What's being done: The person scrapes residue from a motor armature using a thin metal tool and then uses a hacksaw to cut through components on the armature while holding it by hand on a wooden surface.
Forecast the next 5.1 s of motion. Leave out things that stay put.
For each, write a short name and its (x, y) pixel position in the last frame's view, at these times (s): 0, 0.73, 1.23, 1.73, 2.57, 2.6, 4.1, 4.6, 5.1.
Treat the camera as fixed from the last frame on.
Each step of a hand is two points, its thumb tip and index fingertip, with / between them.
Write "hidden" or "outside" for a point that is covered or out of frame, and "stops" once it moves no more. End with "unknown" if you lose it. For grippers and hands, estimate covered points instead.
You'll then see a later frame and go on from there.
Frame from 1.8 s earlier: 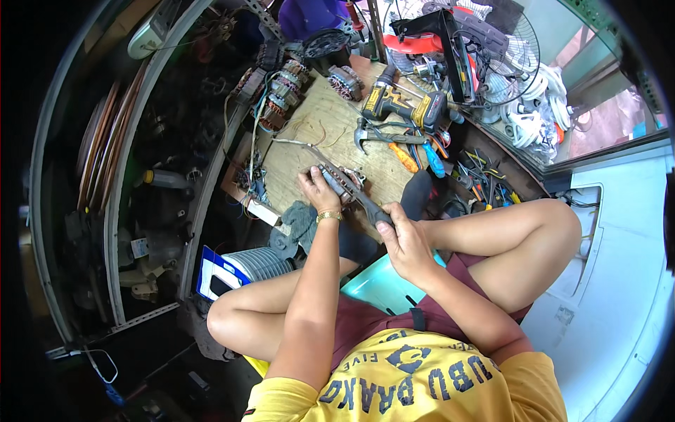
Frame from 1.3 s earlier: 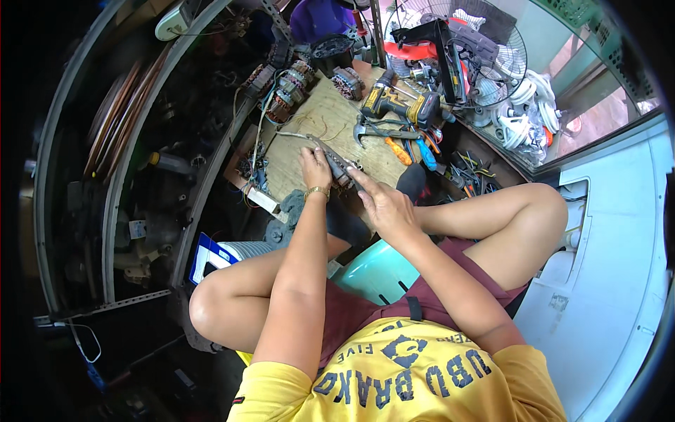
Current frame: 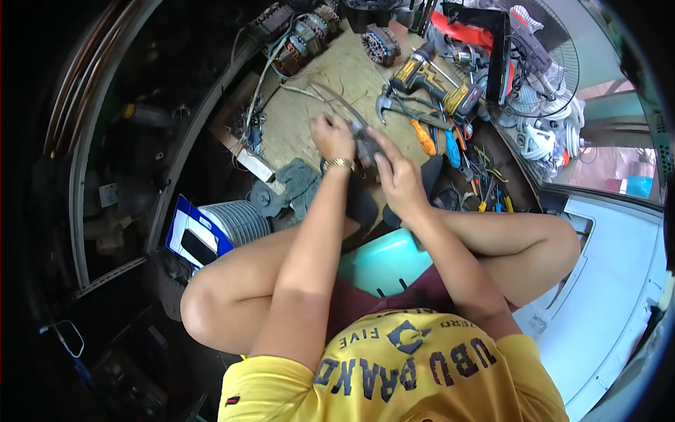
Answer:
hacksaw with dark wrapped handle: (352, 114) (395, 167) (351, 122) (362, 126) (392, 163) (389, 160) (395, 155) (384, 146) (378, 139)
right hand: (378, 162)/(373, 137) (427, 228)/(423, 196) (381, 167)/(378, 142) (383, 165)/(380, 137) (430, 215)/(423, 185) (431, 218)/(424, 188) (436, 220)/(430, 186) (427, 202)/(421, 170) (418, 189)/(412, 157)

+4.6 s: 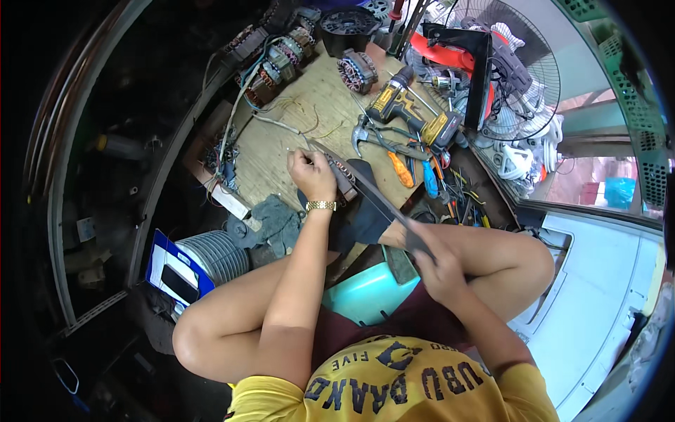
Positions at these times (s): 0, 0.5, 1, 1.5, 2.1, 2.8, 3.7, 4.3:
hacksaw with dark wrapped handle: (371, 192) (365, 184) (340, 157) (341, 143) (349, 152) (354, 163) (362, 168) (337, 140)
right hand: (414, 250)/(409, 219) (405, 237)/(400, 205) (377, 205)/(369, 176) (369, 198)/(364, 169) (384, 204)/(382, 178) (388, 218)/(386, 184) (395, 210)/(391, 182) (374, 191)/(373, 163)

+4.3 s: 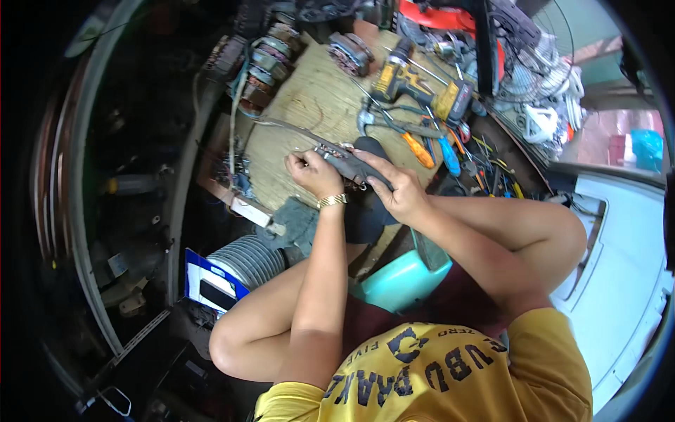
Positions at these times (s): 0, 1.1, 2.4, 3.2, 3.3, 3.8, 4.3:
hacksaw with dark wrapped handle: (327, 146) (307, 177) (413, 149) (432, 158) (425, 158) (414, 170) (381, 191)
motor stator with copper windings: (342, 166) (325, 169) (342, 171) (334, 171) (342, 174) (339, 166) (335, 167)
left hand: (309, 157)/(310, 162) (323, 179)/(299, 166) (355, 166)/(305, 148) (349, 194)/(305, 149) (357, 196)/(319, 147) (355, 182)/(314, 143) (349, 181)/(309, 147)
right hand: (377, 189)/(369, 160) (331, 201)/(325, 178) (453, 223)/(449, 210) (465, 231)/(459, 227) (462, 233)/(459, 228) (453, 225)/(451, 203) (422, 241)/(420, 220)

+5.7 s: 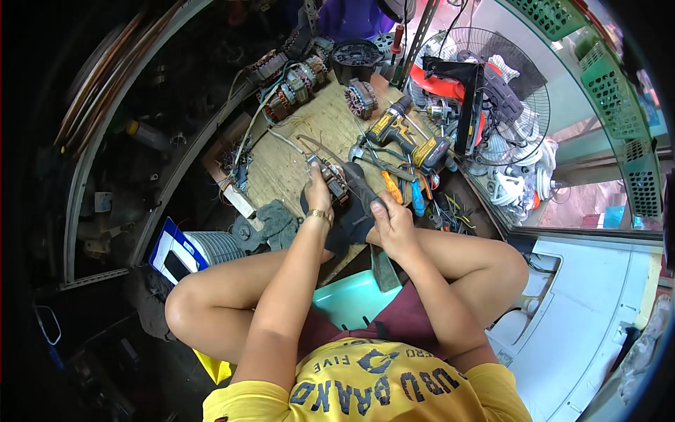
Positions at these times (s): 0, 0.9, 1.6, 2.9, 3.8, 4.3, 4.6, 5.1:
hacksaw with dark wrapped handle: (342, 167) (357, 179) (348, 172) (333, 154) (342, 153) (344, 170) (332, 170) (330, 164)
motor stator with copper windings: (331, 180) (335, 178) (334, 176) (336, 175) (343, 172) (336, 175) (327, 175) (329, 174)
left hand: (319, 164)/(335, 175) (327, 171)/(329, 177) (331, 171)/(331, 177) (329, 167)/(333, 174) (327, 164)/(331, 174) (333, 165)/(335, 174) (323, 167)/(328, 175) (323, 166)/(328, 174)
right hand: (378, 203)/(378, 203) (380, 218)/(380, 215) (368, 202)/(373, 198) (349, 182)/(356, 180) (358, 183)/(363, 180) (365, 195)/(369, 191) (360, 204)/(363, 198) (357, 197)/(361, 190)

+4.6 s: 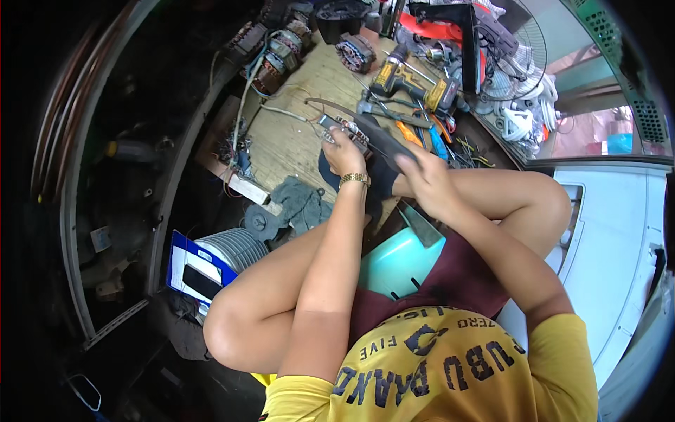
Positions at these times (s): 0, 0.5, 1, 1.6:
hacksaw with dark wrapped handle: (362, 123) (357, 117) (360, 104) (350, 93)
motor stator with copper windings: (345, 134) (346, 133) (360, 128) (353, 127)
right hand: (405, 157)/(402, 150) (398, 150)/(397, 142) (377, 127)/(379, 121) (379, 135)/(379, 130)

